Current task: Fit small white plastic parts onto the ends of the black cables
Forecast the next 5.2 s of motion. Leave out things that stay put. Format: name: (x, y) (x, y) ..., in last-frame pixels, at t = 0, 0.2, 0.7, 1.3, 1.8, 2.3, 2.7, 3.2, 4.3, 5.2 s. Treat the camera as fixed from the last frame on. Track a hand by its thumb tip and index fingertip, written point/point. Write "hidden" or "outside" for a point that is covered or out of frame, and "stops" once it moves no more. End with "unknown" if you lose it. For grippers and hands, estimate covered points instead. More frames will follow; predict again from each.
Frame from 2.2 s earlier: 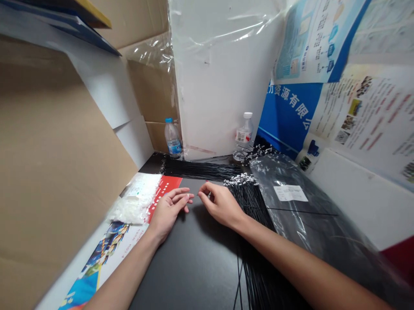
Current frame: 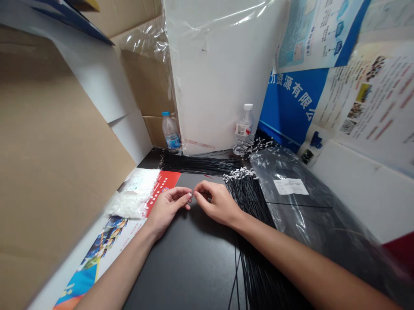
thin black cable: (265, 202) (264, 202) (265, 202) (265, 202) (270, 204) (216, 215) (243, 208) hidden hidden hidden
thin black cable: hidden hidden hidden hidden hidden hidden hidden hidden (209, 154) (252, 186)
small white plastic connector: (191, 195) (191, 194) (191, 194) (193, 197) (195, 197) (183, 189) hidden hidden hidden hidden
left hand: (194, 195)/(192, 193) (195, 195)/(192, 193) (194, 195)/(193, 193) (196, 197)/(195, 196) (196, 199)/(194, 199) (186, 189)/(184, 188) (174, 199)/(179, 200) (137, 202)/(151, 200) (155, 189)/(161, 192) (186, 191)/(189, 191)
right hand: (197, 194)/(195, 198) (197, 194)/(195, 198) (196, 195)/(195, 199) (197, 200)/(197, 201) (195, 201)/(195, 203) (223, 221)/(237, 231) (244, 201)/(261, 215) (216, 193)/(231, 203) (170, 155)/(167, 153) (196, 187)/(197, 192)

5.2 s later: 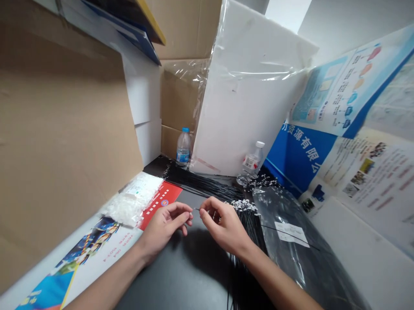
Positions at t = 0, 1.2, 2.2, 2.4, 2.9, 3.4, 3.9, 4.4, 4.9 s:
thin black cable: (259, 226) (258, 243) (260, 242) (257, 242) (256, 243) stops
left hand: (193, 212)/(192, 212) (192, 219)/(192, 218) (193, 221)/(193, 219) (192, 219)/(190, 219) (189, 221)/(190, 221) (187, 227)/(194, 224) (189, 218)/(190, 217) stops
right hand: (202, 210)/(201, 216) (195, 221)/(194, 224) (196, 221)/(194, 225) (195, 221)/(193, 225) (193, 223)/(191, 227) (192, 226)/(189, 229) (194, 223)/(192, 225) stops

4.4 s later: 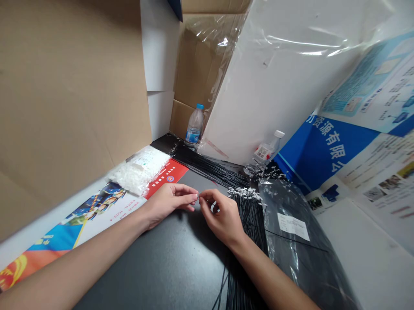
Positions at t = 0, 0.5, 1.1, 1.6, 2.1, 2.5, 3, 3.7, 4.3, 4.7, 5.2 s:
thin black cable: (266, 231) (264, 231) (262, 228) (262, 229) (264, 224) (263, 220) (260, 218) (258, 219) (254, 212) stops

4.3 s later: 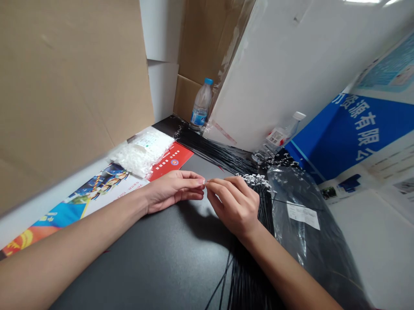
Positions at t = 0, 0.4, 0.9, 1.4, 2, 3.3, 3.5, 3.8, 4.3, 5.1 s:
thin black cable: (270, 199) (273, 198) (274, 198) (270, 200) (268, 207) (266, 217) (267, 217) (270, 219) (270, 213) (269, 214)
small white plastic connector: (204, 182) (204, 182) (203, 182) (201, 186) (197, 174) (198, 174) (199, 175) (203, 180) (203, 181) (200, 179)
left hand: (206, 182)/(204, 182) (205, 183)/(204, 183) (204, 184)/(205, 181) (207, 186)/(206, 187) (200, 175)/(199, 176) (201, 176)/(201, 176) (201, 177)/(202, 178) (204, 183)/(205, 183) (204, 182)/(205, 181) (202, 180)/(202, 182)
right hand: (211, 187)/(205, 186) (212, 186)/(204, 187) (213, 185)/(207, 184) (206, 194)/(203, 195) (210, 185)/(207, 180) (207, 185)/(208, 183) (208, 185)/(207, 185) stops

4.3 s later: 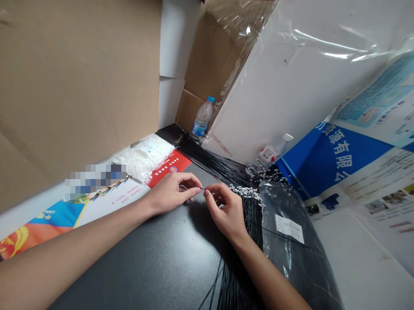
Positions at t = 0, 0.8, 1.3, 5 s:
small white plastic connector: (201, 189) (197, 187) (191, 197) (191, 197)
right hand: (207, 192)/(205, 196) (207, 193)/(206, 195) (206, 194)/(204, 196) (200, 211)/(197, 208)

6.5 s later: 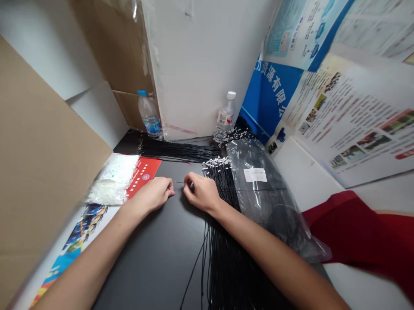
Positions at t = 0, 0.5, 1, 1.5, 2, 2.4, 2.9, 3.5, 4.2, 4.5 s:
thin black cable: (233, 189) (230, 188) (230, 188) (228, 200) stops
small white plastic connector: (173, 192) (150, 192) (176, 167) (179, 170) (183, 171) (184, 172) stops
left hand: (173, 191)/(170, 195) (151, 189)/(148, 193) (182, 162)/(179, 164) (182, 169)/(181, 169) (184, 174)/(184, 173) (185, 175)/(185, 174) stops
right hand: (186, 186)/(185, 185) (184, 187)/(183, 186) (193, 175)/(190, 170) (188, 174)/(186, 173) (187, 174)/(184, 176) (187, 174)/(185, 177) (188, 175)/(186, 178) (188, 177)/(188, 180) (187, 176)/(186, 178) (188, 173)/(187, 179)

